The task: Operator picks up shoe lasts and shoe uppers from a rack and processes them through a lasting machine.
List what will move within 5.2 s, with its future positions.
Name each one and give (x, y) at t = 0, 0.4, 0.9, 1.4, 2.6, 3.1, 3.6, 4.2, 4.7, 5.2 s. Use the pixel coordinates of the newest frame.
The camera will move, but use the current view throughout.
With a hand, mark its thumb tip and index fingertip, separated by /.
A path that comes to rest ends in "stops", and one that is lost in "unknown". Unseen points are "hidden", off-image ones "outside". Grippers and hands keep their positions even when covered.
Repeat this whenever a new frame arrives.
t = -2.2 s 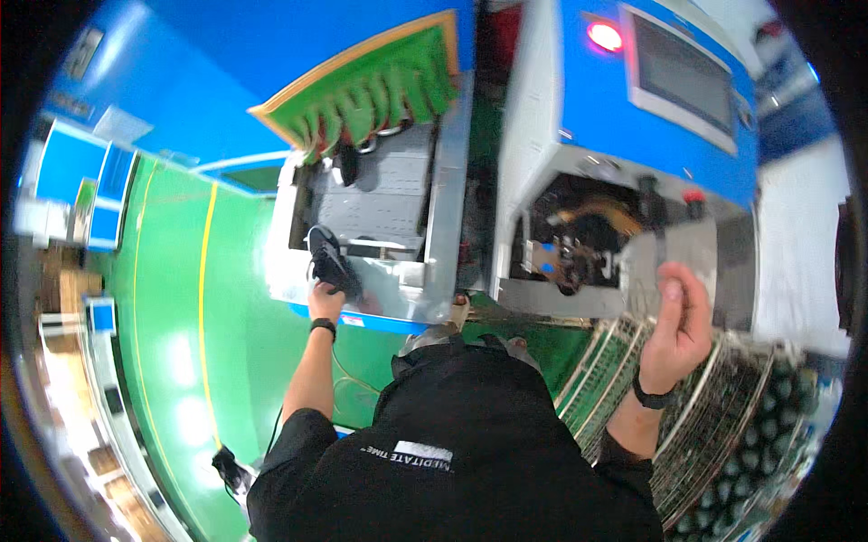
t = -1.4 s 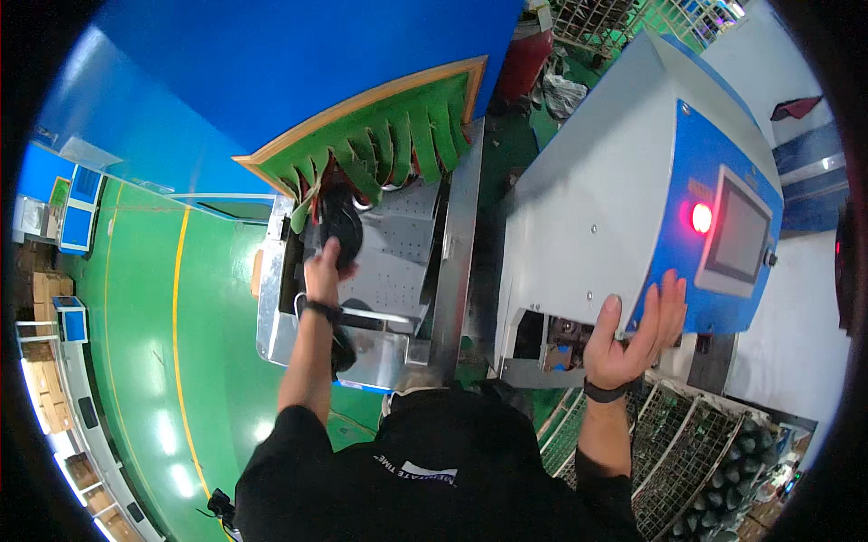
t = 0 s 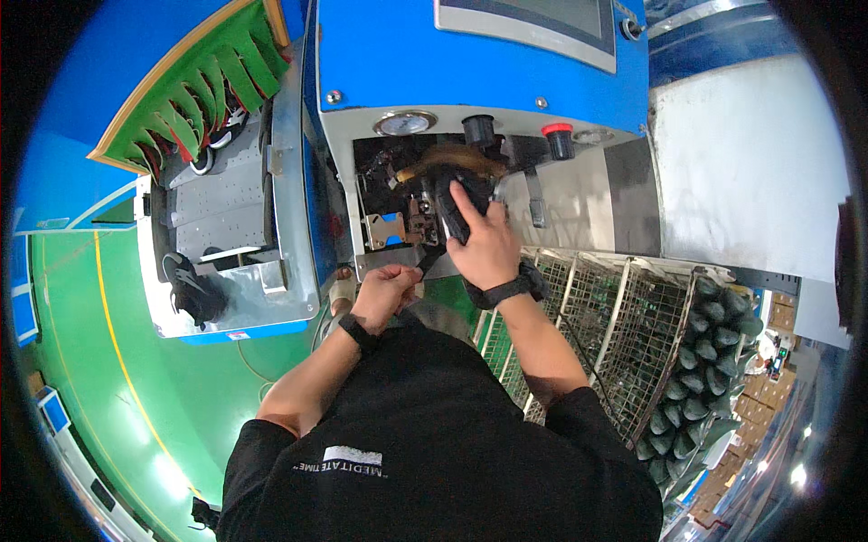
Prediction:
black sneaker with white trim: (194, 289) (194, 289) (194, 289) hidden hidden (176, 298) (195, 371) outside hidden hidden
black sneaker with white trim: (468, 217) (458, 206) (474, 261) (387, 328) (439, 346) (208, 286) (207, 360) outside hidden hidden
black sneaker with white trim: (228, 129) (228, 129) (228, 129) (228, 129) (228, 129) (228, 129) (228, 129) (228, 129) (228, 129) (240, 145)
green shoe last: hidden hidden (456, 198) (443, 234) (637, 522) hidden hidden hidden hidden hidden
left hand: (415, 275)/(417, 286) (397, 264)/(401, 273) (438, 279)/(442, 288) (378, 314)/(386, 318) (436, 324)/(420, 314) (223, 327)/(213, 320) (228, 379)/(223, 381) outside (264, 319)/(255, 305) (253, 165)/(233, 149)
right hand: (456, 240)/(455, 186) (449, 216)/(465, 168) (459, 295)/(485, 265) (426, 262)/(442, 236) (611, 537)/(613, 520) (593, 359)/(598, 339) (458, 257)/(461, 232) (369, 288)/(360, 274) (307, 103)/(310, 56) (354, 134)/(361, 98)

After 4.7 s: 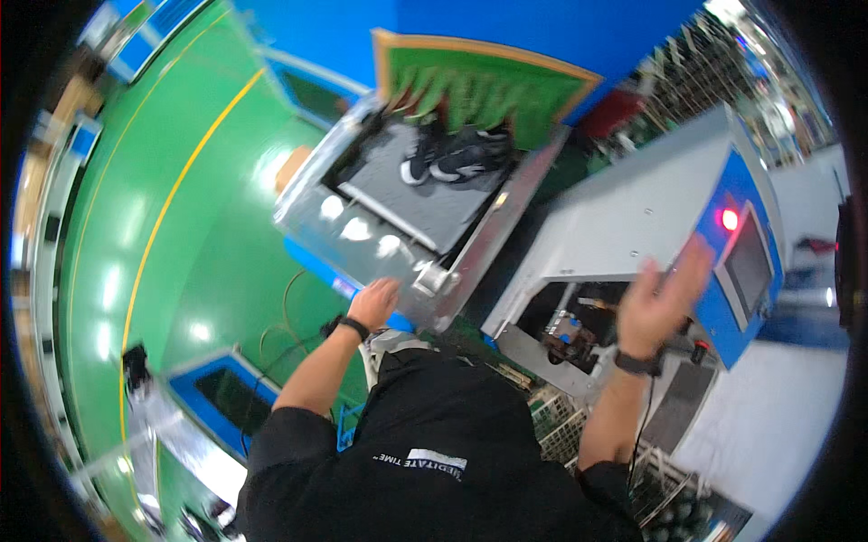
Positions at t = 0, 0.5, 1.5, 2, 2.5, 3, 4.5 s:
black sneaker with white trim: (471, 156) (476, 165) (579, 421) (608, 367) (617, 345) (576, 397) (521, 426)
green shoe last: hidden hidden (576, 382) (584, 375) (590, 367) (597, 359) hidden
left hand: (388, 302)/(390, 285) (470, 187)/(464, 159) (543, 386)/(531, 392) (513, 376)/(505, 372) (506, 362)/(500, 356) (555, 363)/(539, 397) (509, 393)/(514, 382)
right hand: (657, 264)/(679, 248) (641, 287)/(667, 280) (573, 419)/(584, 392) (584, 363)/(622, 330) (580, 348)/(624, 332) (531, 416)/(567, 397) outside

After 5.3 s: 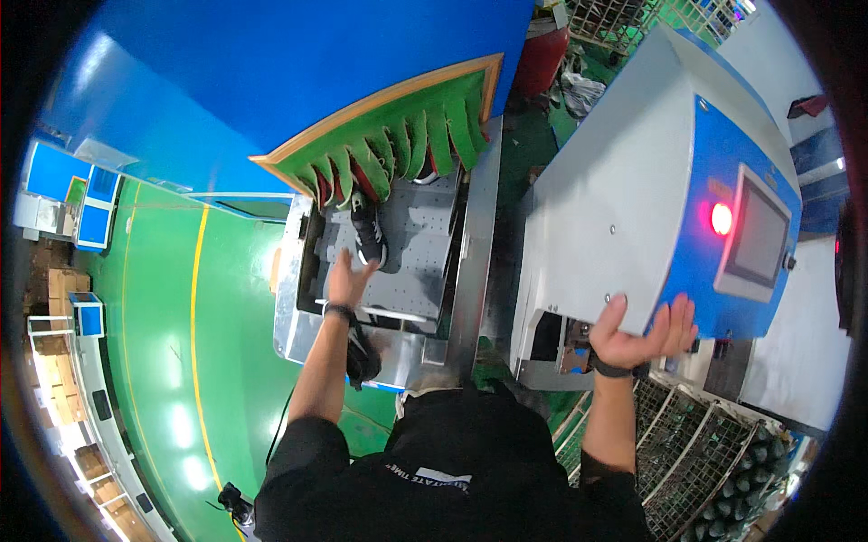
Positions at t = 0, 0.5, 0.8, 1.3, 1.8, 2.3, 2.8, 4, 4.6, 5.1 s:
black sneaker with white trim: (361, 355) (361, 355) (361, 355) (361, 355) (361, 355) (361, 355) (361, 355) hidden (354, 338) (328, 391)
black sneaker with white trim: (368, 230) (436, 279) (562, 392) (629, 416) (622, 358) (629, 353) (561, 458) (571, 491) (408, 356) (353, 396)
green shoe last: hidden (402, 257) (531, 364) (619, 387) (616, 383) (613, 380) (609, 377) outside hidden hidden
left hand: (371, 266)/(343, 252) (433, 304)/(428, 279) (538, 430)/(540, 366) (572, 435)/(561, 440) (555, 379)/(557, 381) (558, 381)/(552, 388) (578, 425)/(555, 447) (590, 488)/(585, 476) (383, 393)/(371, 378) (356, 422)/(346, 418)
right hand: (622, 299)/(664, 304) (591, 351)/(657, 332) (561, 403)/(570, 329) (624, 407)/(651, 370) (611, 350)/(638, 315) (614, 345)/(651, 323) (588, 454)/(630, 425) outside (654, 526)/(657, 512) (621, 402)/(625, 380)

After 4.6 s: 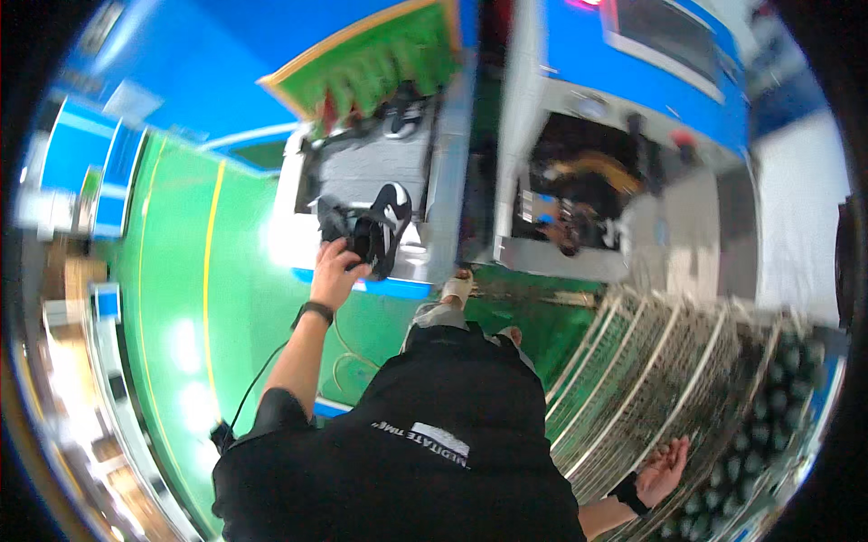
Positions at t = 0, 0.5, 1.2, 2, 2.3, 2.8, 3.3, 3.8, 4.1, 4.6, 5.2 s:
black sneaker with white trim: (338, 225) (325, 290) outside hidden hidden hidden hidden hidden hidden hidden hidden
black sneaker with white trim: (384, 230) (340, 288) outside hidden hidden hidden hidden hidden hidden hidden hidden
black sneaker with white trim: (403, 114) (403, 114) (403, 114) (414, 112) (397, 141) (501, 203) (626, 301) (608, 221) (598, 205) (602, 211) (523, 296)
green shoe last: hidden hidden hidden hidden hidden hidden (609, 257) hidden hidden hidden (575, 227)
left hand: (362, 272)/(351, 260) (340, 319)/(333, 320) (336, 537)/(335, 541) (424, 127)/(404, 117) (387, 129)/(392, 130) (436, 171)/(458, 177) (559, 262)/(560, 279) (527, 273)/(524, 273) (512, 275)/(507, 277) (539, 265)/(533, 271) (520, 266)/(520, 276)
right hand: (681, 453)/(683, 437) (604, 255)/(607, 239) (501, 253)/(496, 241) (544, 107)/(575, 75) (511, 97)/(530, 76) (479, 209)/(550, 157) (629, 304)/(626, 269) (592, 228)/(610, 178) (581, 213)/(607, 175) (580, 230)/(612, 195) (564, 233)/(584, 223)

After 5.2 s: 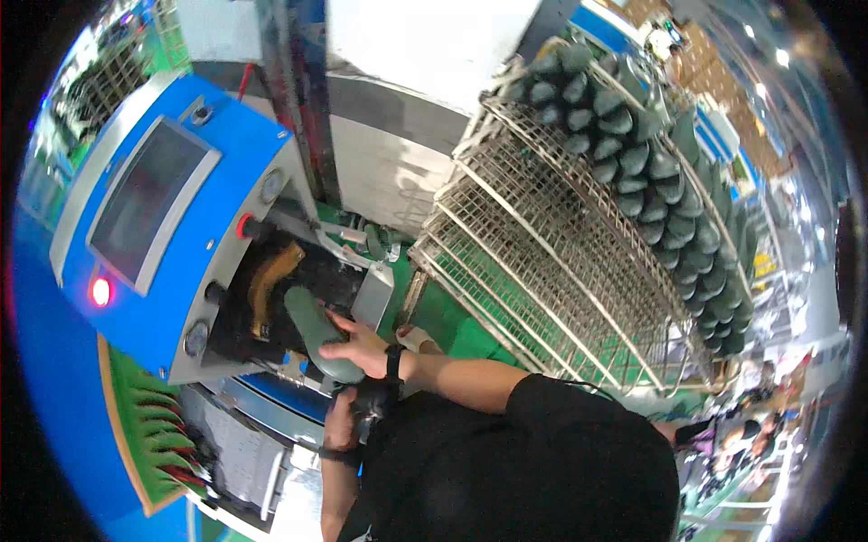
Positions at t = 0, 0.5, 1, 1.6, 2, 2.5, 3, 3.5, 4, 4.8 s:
black sneaker with white trim: (372, 402) (404, 336) (360, 432) (285, 518) stops
black sneaker with white trim: hidden hidden hidden (193, 477) (208, 471) (250, 452) (373, 368) (336, 311) (319, 306) (395, 391)
green shoe last: hidden hidden hidden hidden hidden (220, 438) (334, 371) hidden hidden (329, 323)
left hand: (345, 392)/(357, 389) (375, 372)/(366, 373) (342, 479)/(331, 465) (275, 510)/(264, 513) (230, 475)/(217, 484) (297, 486)/(313, 458) (371, 400)/(368, 397) (349, 375)/(359, 386) (325, 368)/(336, 368) (368, 369)/(412, 385)
right hand: (319, 355)/(322, 315) (493, 185)/(506, 186) (461, 166)/(459, 160) (170, 351)/(149, 317) (190, 359)/(163, 327) (255, 433)/(237, 401) (370, 346)/(366, 358) (336, 314)/(304, 266) (305, 308)/(285, 273) (427, 392)/(394, 372)

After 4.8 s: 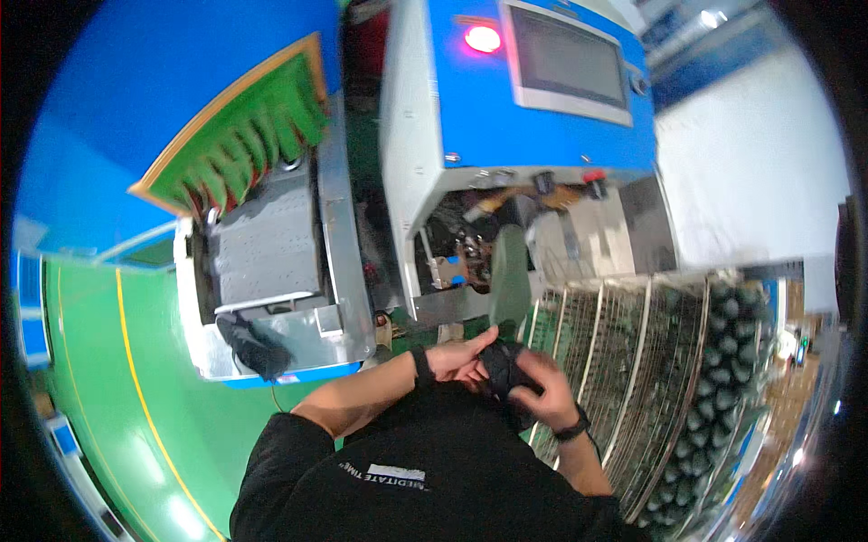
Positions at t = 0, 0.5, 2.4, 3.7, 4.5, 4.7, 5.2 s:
black sneaker with white trim: (252, 346) hidden outside hidden hidden hidden hidden
black sneaker with white trim: (507, 371) (481, 349) outside hidden hidden hidden hidden
black sneaker with white trim: hidden hidden (275, 227) (277, 157) (528, 325) (587, 327) (540, 267)
green shoe last: (509, 278) (578, 307) hidden hidden hidden hidden hidden
left hand: (491, 334)/(502, 376) (454, 337)/(443, 333) outside (297, 172)/(288, 167) (473, 332)/(460, 339) (474, 333)/(471, 347) (453, 337)/(447, 339)
right hand: (509, 393)/(515, 359) (560, 347)/(588, 315) (437, 328)/(429, 318) (458, 187)/(475, 145) (492, 323)/(492, 263) (559, 310)/(543, 283) (504, 267)/(513, 216)

